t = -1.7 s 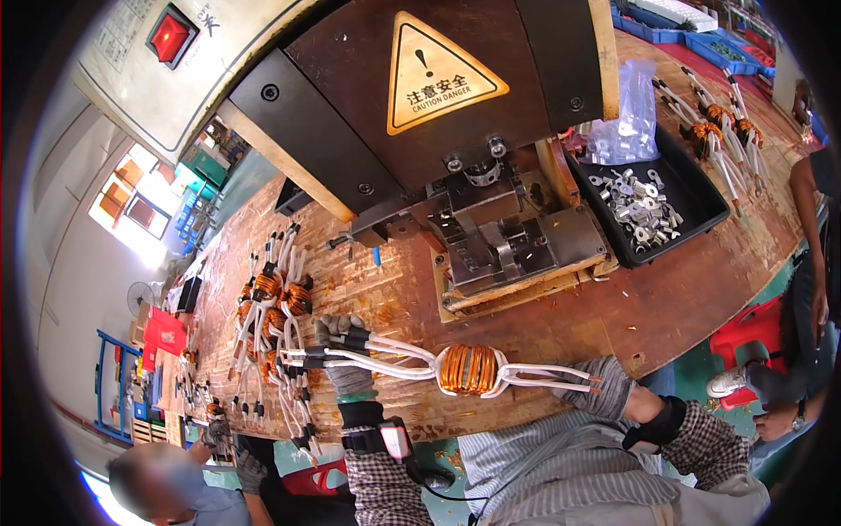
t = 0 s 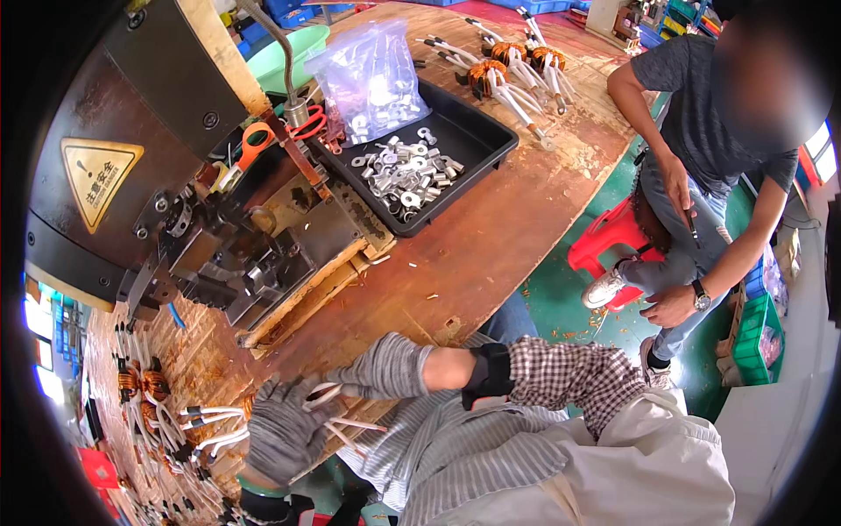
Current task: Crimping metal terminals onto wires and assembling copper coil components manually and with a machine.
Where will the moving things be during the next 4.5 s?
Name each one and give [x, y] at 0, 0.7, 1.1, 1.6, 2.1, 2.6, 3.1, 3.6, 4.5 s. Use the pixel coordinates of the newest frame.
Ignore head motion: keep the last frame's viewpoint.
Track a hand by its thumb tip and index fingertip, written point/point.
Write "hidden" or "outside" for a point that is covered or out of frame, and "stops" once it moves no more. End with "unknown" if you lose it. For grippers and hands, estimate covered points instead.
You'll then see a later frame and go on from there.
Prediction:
copper coil with white leads: [252, 412] [257, 412] [257, 410] [259, 407] [261, 406] [258, 410] [261, 401] [247, 400] [236, 419]
silver ring terminal: hidden hidden hidden [401, 326] [381, 338] [379, 334] [376, 332] [384, 345] [343, 340]
left hand: [329, 426]/[331, 405] [345, 385]/[342, 367] [347, 369]/[338, 350] [356, 358]/[361, 344] [351, 359]/[354, 345] [357, 359]/[354, 332] [358, 356]/[357, 329] [334, 403]/[309, 355] [261, 432]/[227, 400]
right hand: [355, 386]/[336, 372] [375, 357]/[385, 338] [395, 177]/[397, 168] [416, 314]/[412, 311] [396, 330]/[392, 330] [397, 322]/[392, 323] [391, 321]/[389, 320] [389, 337]/[387, 340] [352, 329]/[342, 324]

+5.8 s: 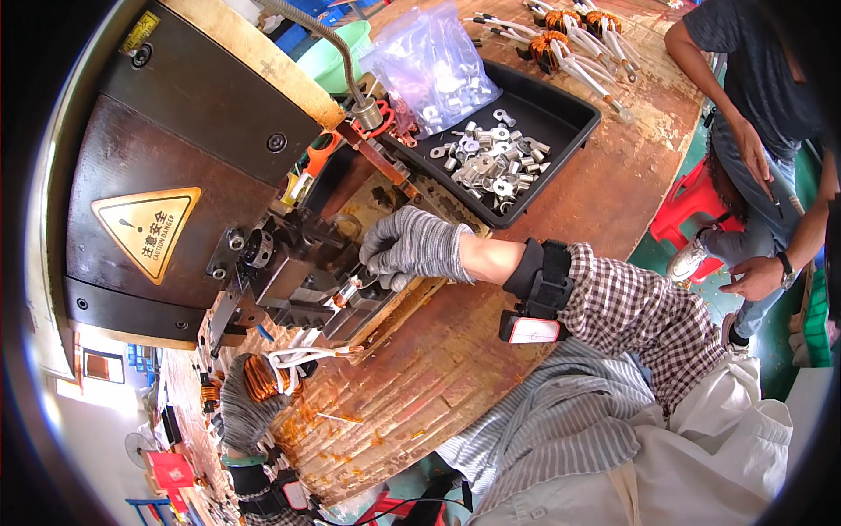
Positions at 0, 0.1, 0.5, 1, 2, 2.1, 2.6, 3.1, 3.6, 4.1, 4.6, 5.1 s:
copper coil with white leads: [261, 377] [260, 376] [259, 376] [259, 378] [259, 372] [259, 372] [266, 384] [361, 425] [562, 431] [694, 215] [522, 3] hidden
silver ring terminal: [352, 287] [353, 284] [351, 289] [355, 285] [356, 283] [355, 284] [359, 284] [476, 302] hidden hidden hidden hidden
left hand: [289, 398]/[258, 356] [289, 396]/[257, 355] [279, 394]/[248, 354] [280, 398]/[247, 357] [283, 392]/[251, 354] [284, 392]/[251, 355] [292, 409]/[257, 367] [390, 449]/[357, 410] [554, 434]/[537, 380] [450, 477]/[444, 459] [391, 449]/[385, 436] [318, 447]/[300, 439]
right hand: [370, 267]/[365, 265] [368, 262]/[366, 261] [369, 268]/[368, 266] [504, 239]/[502, 234] [555, 266]/[553, 256] [555, 266]/[553, 256] [552, 267]/[551, 256] [451, 413]/[410, 400] [614, 389]/[623, 364] [702, 249]/[699, 258] [555, 27]/[558, 24] [614, 70]/[604, 53]

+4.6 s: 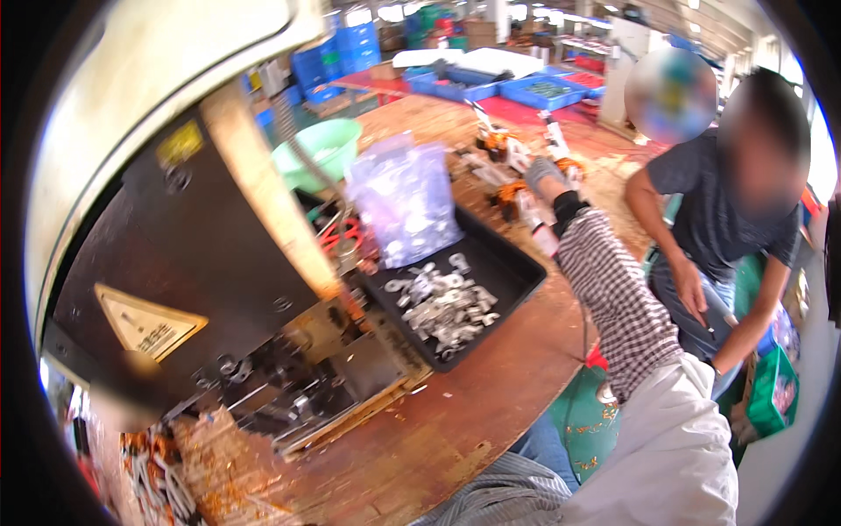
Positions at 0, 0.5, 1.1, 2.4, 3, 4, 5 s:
copper coil with white leads: [506, 150] hidden hidden hidden [485, 183] stops
copper coil with white leads: hidden hidden hidden [170, 390] [190, 411] [305, 500] outside
left hand: outside outside/[227, 515] [157, 493]/[132, 481] [190, 395]/[193, 397] [198, 431]/[202, 444] outside/[354, 525] outside/[307, 507]
right hand: [528, 176]/[531, 173] [571, 228]/[566, 211] [541, 388]/[539, 383] [536, 392]/[536, 386] [533, 392]/[533, 386] outside/[362, 523] outside/[410, 522]

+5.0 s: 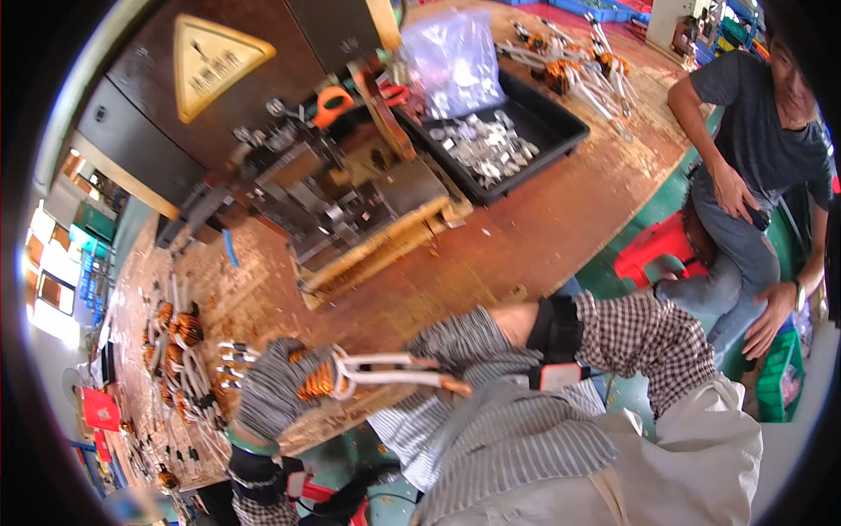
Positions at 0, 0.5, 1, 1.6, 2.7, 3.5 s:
copper coil with white leads: [311, 375] [303, 368] [328, 359] [311, 362] stops
left hand: [319, 401]/[318, 352] [383, 380]/[374, 361] [336, 334]/[330, 352] [323, 358]/[296, 343] [413, 338]/[410, 314] [390, 306]/[395, 296]
right hand: [432, 371]/[428, 372] [411, 328]/[418, 357] [430, 350]/[442, 338] [416, 354]/[427, 339] [446, 283]/[450, 282] [471, 283]/[465, 271]

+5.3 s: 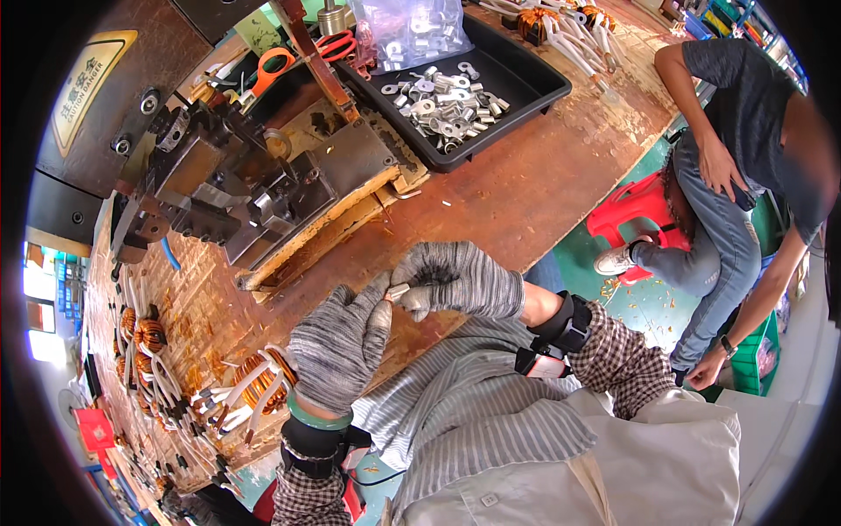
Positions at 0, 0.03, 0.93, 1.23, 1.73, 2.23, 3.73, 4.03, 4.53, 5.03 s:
copper coil with white leads: [265, 381] [265, 382] [290, 366] [275, 378] [268, 377] [194, 358] [172, 323] stops
silver ring terminal: [398, 292] [398, 292] [411, 301] [392, 310] [401, 296] [333, 239] [269, 205] [278, 218] [278, 213] [280, 211]
left hand: [385, 312]/[377, 279] [385, 311]/[377, 279] [369, 413]/[368, 396] [281, 397]/[241, 362] [284, 397]/[249, 360] [219, 380]/[173, 348] [193, 347]/[156, 311] [194, 347]/[159, 312] [193, 348]/[154, 314] [198, 343]/[162, 303]
right hand: [410, 300]/[402, 289] [410, 301]/[402, 290] [408, 321]/[402, 307] [400, 323]/[392, 306] [412, 296]/[401, 288] [344, 224]/[339, 215] [302, 174]/[306, 165] [402, 116]/[401, 121] [516, 175]/[512, 175] [513, 191]/[514, 187]

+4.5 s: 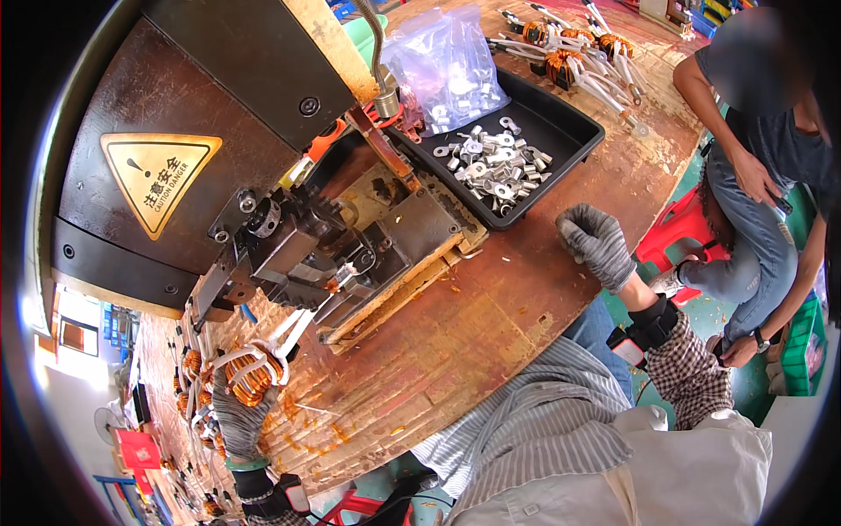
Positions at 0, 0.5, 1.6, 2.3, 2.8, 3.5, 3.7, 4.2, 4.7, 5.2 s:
copper coil with white leads: [252, 373] [254, 372] [251, 383] [402, 456] [619, 370] outside [582, 19] hidden hidden hidden
copper coil with white leads: [216, 376] [216, 376] [216, 376] [216, 376] [216, 376] [216, 376] [216, 376] [216, 376] [223, 367] [232, 363]
left hand: [270, 392]/[229, 361] [276, 388]/[238, 351] [276, 399]/[233, 366] [427, 466]/[383, 434] [443, 488]/[434, 489] [332, 468]/[312, 461] [325, 475]/[306, 468] [246, 451]/[241, 449] [245, 394]/[236, 398] [260, 406]/[257, 401]
right hand: [564, 226]/[560, 226] [563, 240]/[562, 235] [561, 241]/[562, 234] [498, 391]/[478, 372] [641, 386]/[642, 374] [605, 20]/[607, 26] [592, 30]/[593, 33] [650, 52]/[641, 47] [588, 256]/[585, 246] [569, 276]/[569, 269]

